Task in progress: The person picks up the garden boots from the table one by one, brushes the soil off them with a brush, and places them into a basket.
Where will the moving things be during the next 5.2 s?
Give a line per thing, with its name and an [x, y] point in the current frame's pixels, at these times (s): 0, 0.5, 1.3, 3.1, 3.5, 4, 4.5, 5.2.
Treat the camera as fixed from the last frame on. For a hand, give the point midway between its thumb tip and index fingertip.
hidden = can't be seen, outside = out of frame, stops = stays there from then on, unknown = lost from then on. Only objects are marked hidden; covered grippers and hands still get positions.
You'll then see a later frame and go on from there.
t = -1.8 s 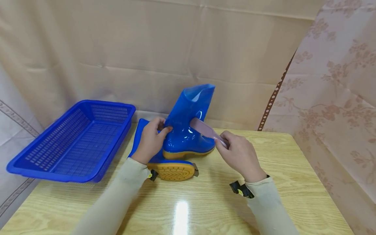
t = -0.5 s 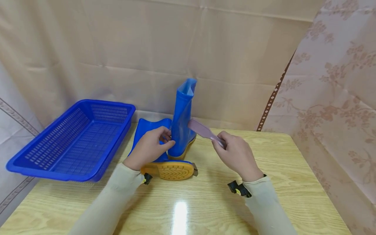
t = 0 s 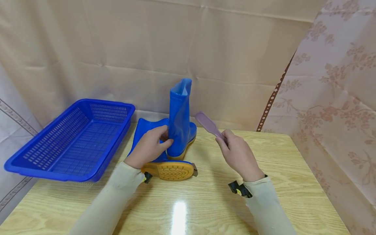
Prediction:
blue rubber boot with yellow sole: [180, 123] [189, 123] [208, 132] [217, 131] [199, 125] [194, 127] stops
pink hand brush: [212, 128] [213, 127] [232, 138] hidden [255, 109] [224, 117] [213, 122] [208, 124]
left hand: [172, 140] [184, 135] [196, 142] [199, 124] [186, 121] [180, 127] [182, 126] [183, 124]
right hand: [218, 141] [220, 140] [229, 141] [246, 135] [253, 123] [230, 133] [219, 127] [215, 130]

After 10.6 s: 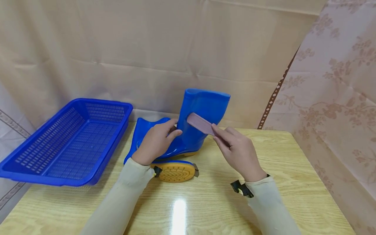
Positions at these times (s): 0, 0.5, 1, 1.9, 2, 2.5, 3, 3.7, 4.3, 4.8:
pink hand brush: [206, 127] [208, 132] [208, 127] [206, 128] [207, 128] [205, 127] [208, 131] [209, 133] [215, 140] [216, 135]
right hand: [213, 133] [215, 135] [215, 133] [214, 134] [215, 134] [214, 133] [215, 136] [216, 137] [222, 144] [224, 141]

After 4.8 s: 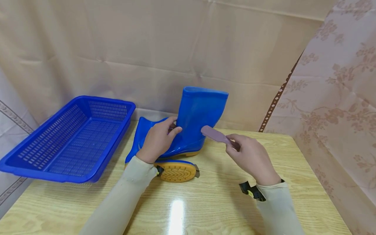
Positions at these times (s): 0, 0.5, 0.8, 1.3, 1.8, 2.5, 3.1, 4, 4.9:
blue rubber boot with yellow sole: [193, 126] [194, 126] [193, 126] [196, 127] [192, 126] [194, 126] [193, 126] [198, 126] [154, 107]
pink hand brush: [219, 136] [209, 133] [213, 138] [209, 133] [215, 138] [226, 118] [225, 119] [242, 122] [229, 129]
left hand: [182, 124] [183, 124] [182, 124] [185, 126] [181, 124] [183, 124] [183, 123] [184, 124] [140, 107]
right hand: [226, 142] [216, 139] [220, 144] [217, 143] [222, 148] [228, 136] [229, 135] [242, 137] [234, 141]

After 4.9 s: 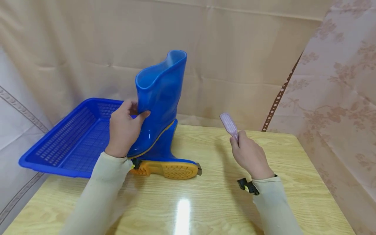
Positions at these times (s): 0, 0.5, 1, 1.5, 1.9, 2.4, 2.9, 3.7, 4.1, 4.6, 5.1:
blue rubber boot with yellow sole: [157, 108] [114, 93] [99, 104] [95, 107] [90, 107] [85, 109] stops
pink hand brush: [230, 128] [229, 129] [227, 130] [227, 131] [227, 131] [226, 132] [226, 131] [222, 126] [218, 122] [218, 125] [216, 126]
left hand: [145, 108] [101, 93] [87, 110] [84, 114] [79, 113] [73, 110] [88, 97] [174, 123] [173, 125] stops
right hand: [235, 140] [233, 141] [231, 143] [231, 144] [231, 144] [230, 144] [230, 144] [227, 139] [226, 134] [224, 136] [222, 138]

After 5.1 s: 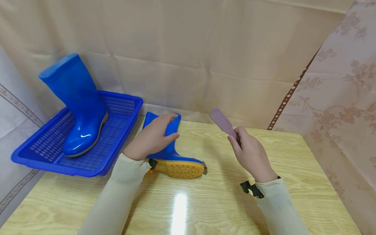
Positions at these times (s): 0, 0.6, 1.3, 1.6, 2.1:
pink hand brush: [225, 125] [226, 127] [224, 132] [222, 133] hidden
left hand: [179, 125] [180, 126] [156, 126] [149, 129] unknown

